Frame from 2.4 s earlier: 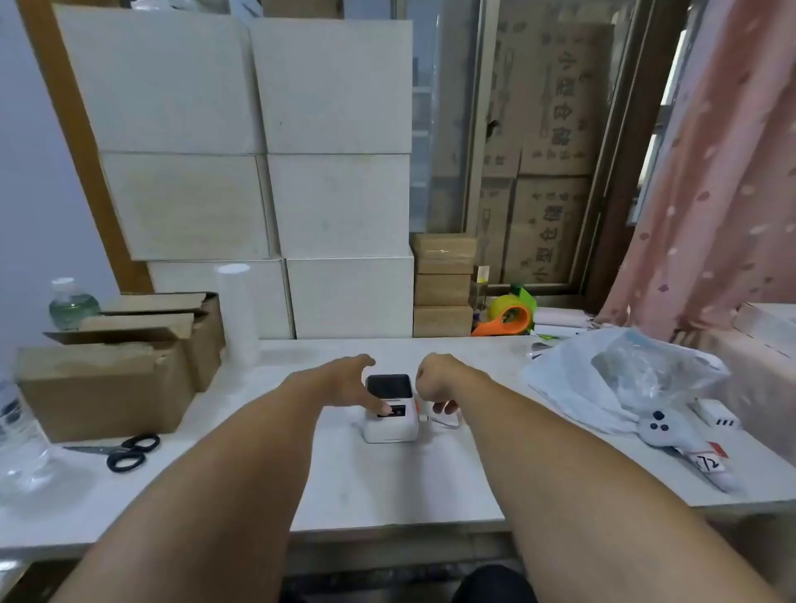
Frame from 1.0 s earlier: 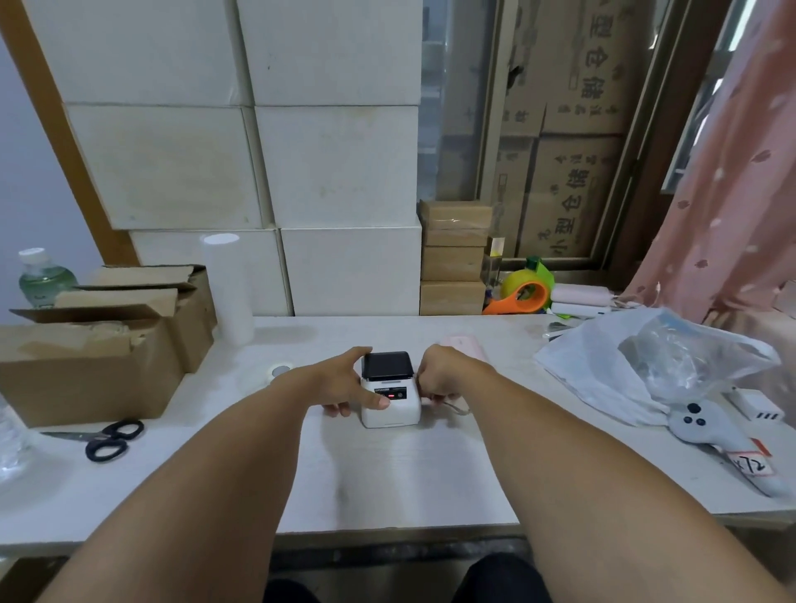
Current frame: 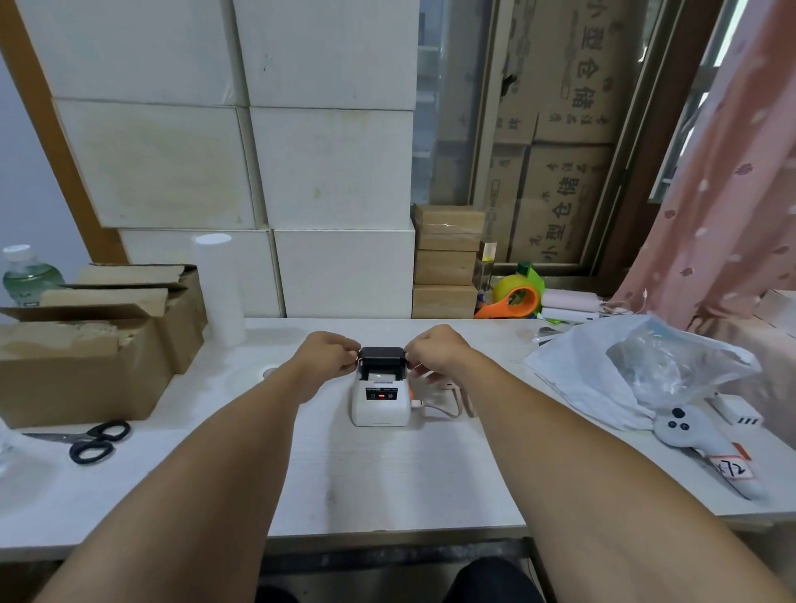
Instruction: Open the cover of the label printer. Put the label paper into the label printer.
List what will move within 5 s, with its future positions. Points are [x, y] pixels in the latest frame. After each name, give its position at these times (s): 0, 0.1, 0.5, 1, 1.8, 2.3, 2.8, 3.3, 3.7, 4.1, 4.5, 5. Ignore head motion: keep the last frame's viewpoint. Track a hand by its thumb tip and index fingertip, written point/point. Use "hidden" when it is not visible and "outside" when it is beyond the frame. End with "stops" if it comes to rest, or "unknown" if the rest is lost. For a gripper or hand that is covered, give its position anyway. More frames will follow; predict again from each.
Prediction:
small white used-up label roll core: [382, 377] [382, 377] [382, 377] [382, 377] [382, 377] [380, 376] [378, 377] [379, 367] [410, 348] [466, 354] [508, 371] [501, 380]
left hand: [346, 363]/[358, 363] [344, 364]/[357, 359] [360, 350]/[361, 344] [357, 340]/[360, 338] [355, 335]/[358, 336] [355, 333]/[356, 338] [355, 335]/[359, 338] [354, 337]/[358, 345] [352, 336]/[353, 346] [346, 341]/[345, 356] [334, 357]/[338, 369] [328, 369]/[326, 374]
right hand: [421, 361]/[410, 365] [421, 364]/[406, 360] [407, 348]/[405, 348] [405, 331]/[403, 336] [384, 342]/[398, 359] [380, 379]/[380, 373] [382, 381]/[374, 378] [379, 371]/[381, 367] [406, 347]/[413, 345] [465, 355]/[471, 355] [509, 375]/[513, 376] [500, 387]/[515, 386]

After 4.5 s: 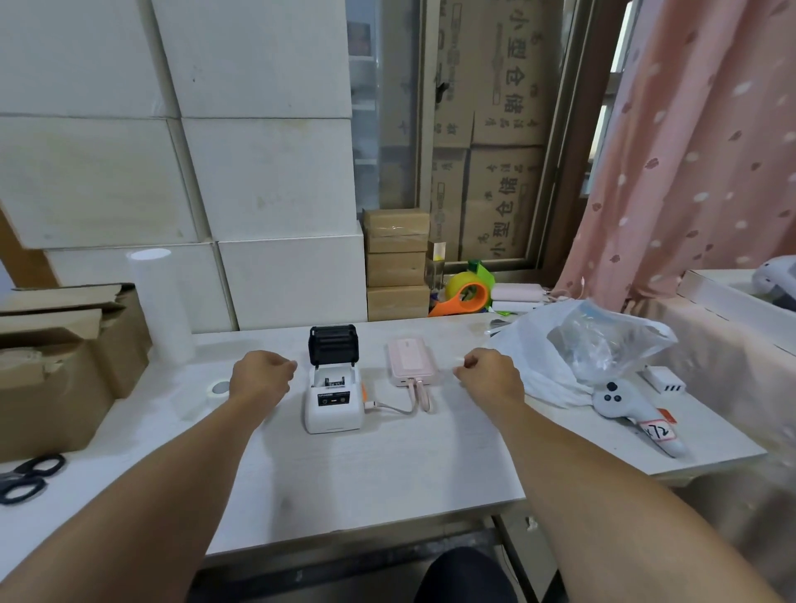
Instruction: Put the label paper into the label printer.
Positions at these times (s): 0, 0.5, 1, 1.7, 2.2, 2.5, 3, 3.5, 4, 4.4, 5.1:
white label paper roll: [220, 390] [220, 390] [220, 390] [220, 390] [228, 381] [232, 376] [284, 288] [317, 276] [320, 288] stops
left hand: [287, 365]/[291, 377] [281, 377]/[278, 382] [247, 385]/[224, 369] [244, 400]/[217, 374] [235, 400]/[226, 389] [241, 388]/[230, 378] [295, 284]/[277, 292] [318, 255]/[308, 275] [321, 263]/[312, 292] [319, 265]/[316, 289] [326, 289]/[324, 297]
right hand: [461, 367]/[464, 368] [452, 379]/[467, 377] [401, 334]/[426, 316] [363, 346]/[385, 317] [374, 358]/[396, 334] [373, 350]/[396, 333] [305, 288]/[311, 297] [330, 281]/[337, 275] [322, 292]/[338, 289] [316, 286]/[334, 273] [332, 276]/[340, 298]

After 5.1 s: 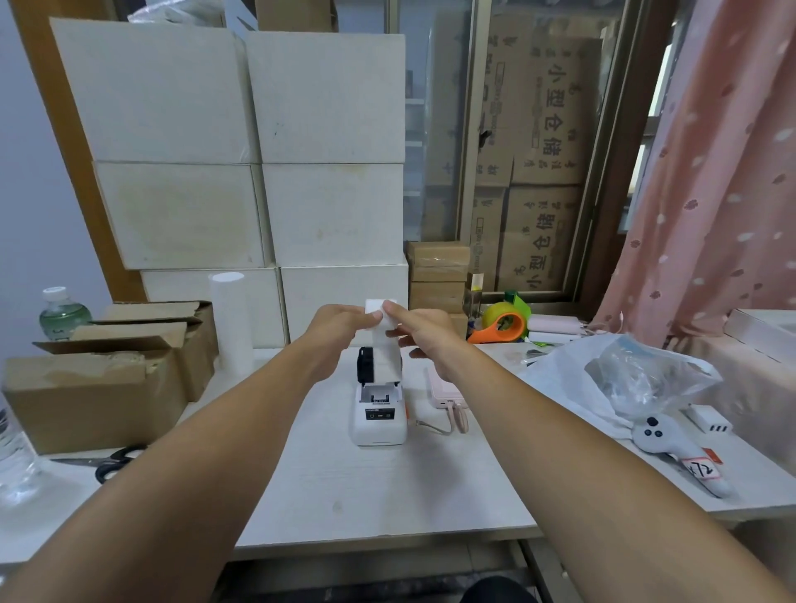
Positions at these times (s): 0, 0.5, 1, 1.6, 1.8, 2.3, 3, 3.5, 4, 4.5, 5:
left hand: [380, 313]/[376, 320] [371, 298]/[369, 309] [372, 291]/[368, 317] [381, 319]/[374, 327] [377, 309]/[374, 322] [375, 316]/[369, 325] [375, 314]/[370, 327] [392, 333]/[366, 326] [383, 312]/[389, 316] [380, 302]/[397, 311] [374, 297]/[389, 308]
right hand: [387, 302]/[391, 322] [371, 314]/[381, 307] [388, 340]/[390, 309] [386, 315]/[395, 314] [380, 325]/[388, 314] [378, 329]/[382, 326] [380, 315]/[377, 321] [381, 318]/[383, 328] [391, 312]/[392, 301] [385, 303]/[386, 313] [385, 305]/[391, 316]

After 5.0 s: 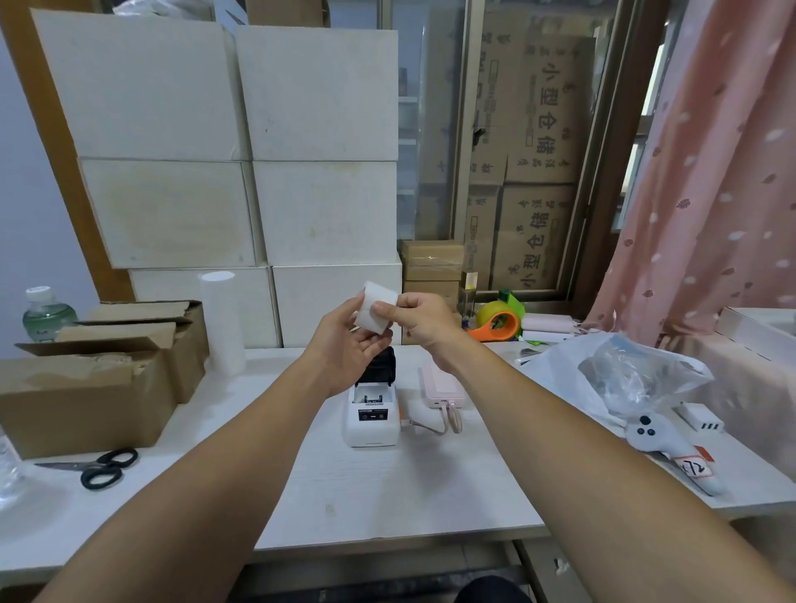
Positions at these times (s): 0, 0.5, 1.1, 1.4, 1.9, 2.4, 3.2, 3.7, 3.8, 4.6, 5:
white label paper roll: [377, 307] [383, 315] [379, 328] [374, 345] [380, 367] [377, 378] [376, 393] stops
left hand: [367, 296]/[382, 308] [373, 303]/[373, 312] [373, 318]/[375, 324] [369, 335]/[370, 341] [348, 355]/[346, 378] [372, 397]/[349, 401] [356, 401]/[349, 407] [356, 386]/[347, 398] [357, 378]/[347, 390] [369, 385]/[372, 381] [369, 390]/[372, 389]
right hand: [377, 305]/[383, 316] [378, 313]/[399, 328] [378, 331]/[382, 336] [380, 342]/[382, 353] [386, 366]/[391, 374] [380, 378]/[385, 384] [380, 398]/[390, 397] stops

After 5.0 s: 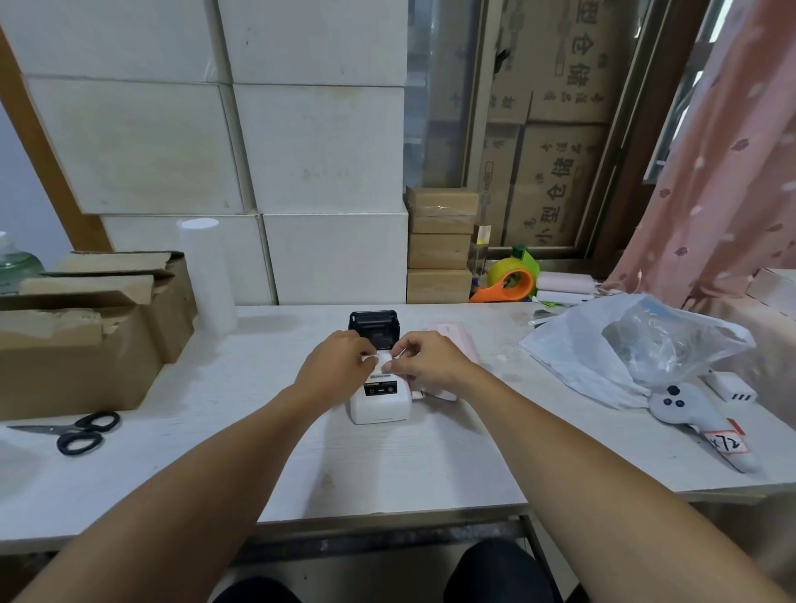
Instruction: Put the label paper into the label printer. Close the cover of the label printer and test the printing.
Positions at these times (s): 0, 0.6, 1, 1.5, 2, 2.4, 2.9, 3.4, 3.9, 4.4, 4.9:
left hand: [371, 353]/[374, 352] [358, 353]/[371, 358] [384, 371]/[387, 356] [391, 388]/[386, 356] [392, 389]/[389, 356] [394, 388]/[386, 367] [395, 390]/[383, 368] [394, 390]/[379, 376] [388, 388]/[373, 364] stops
right hand: [382, 367]/[393, 358] [391, 350]/[386, 348] [393, 366]/[389, 361] [395, 368]/[390, 367] [396, 364]/[394, 365] [390, 378]/[386, 375] [397, 316]/[394, 301] [384, 325]/[380, 313] [402, 355]/[382, 358] [389, 358]/[404, 363] [387, 359]/[402, 367]

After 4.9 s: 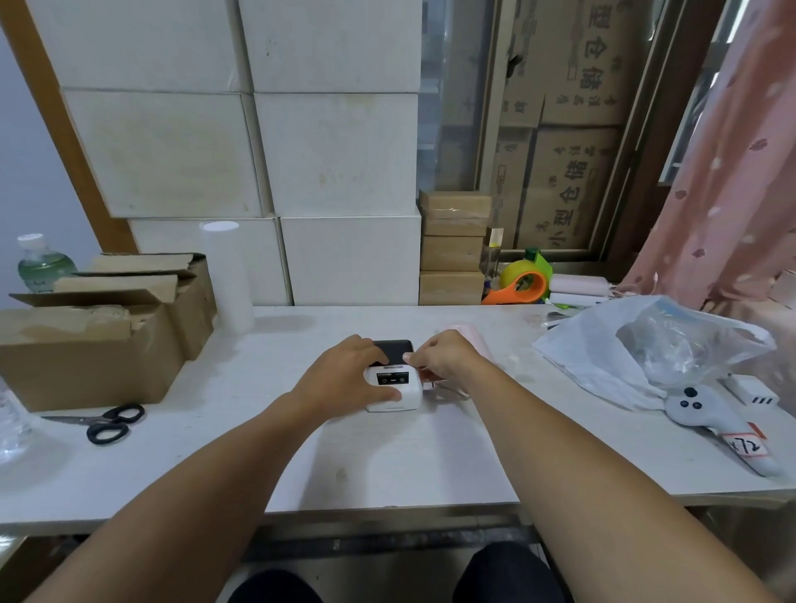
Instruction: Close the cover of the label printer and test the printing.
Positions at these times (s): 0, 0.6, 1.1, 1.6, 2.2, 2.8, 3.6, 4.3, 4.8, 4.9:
left hand: [400, 391]/[388, 358] [398, 389]/[385, 356] [390, 384]/[366, 365] stops
right hand: [400, 358]/[414, 366] [401, 375]/[412, 376] stops

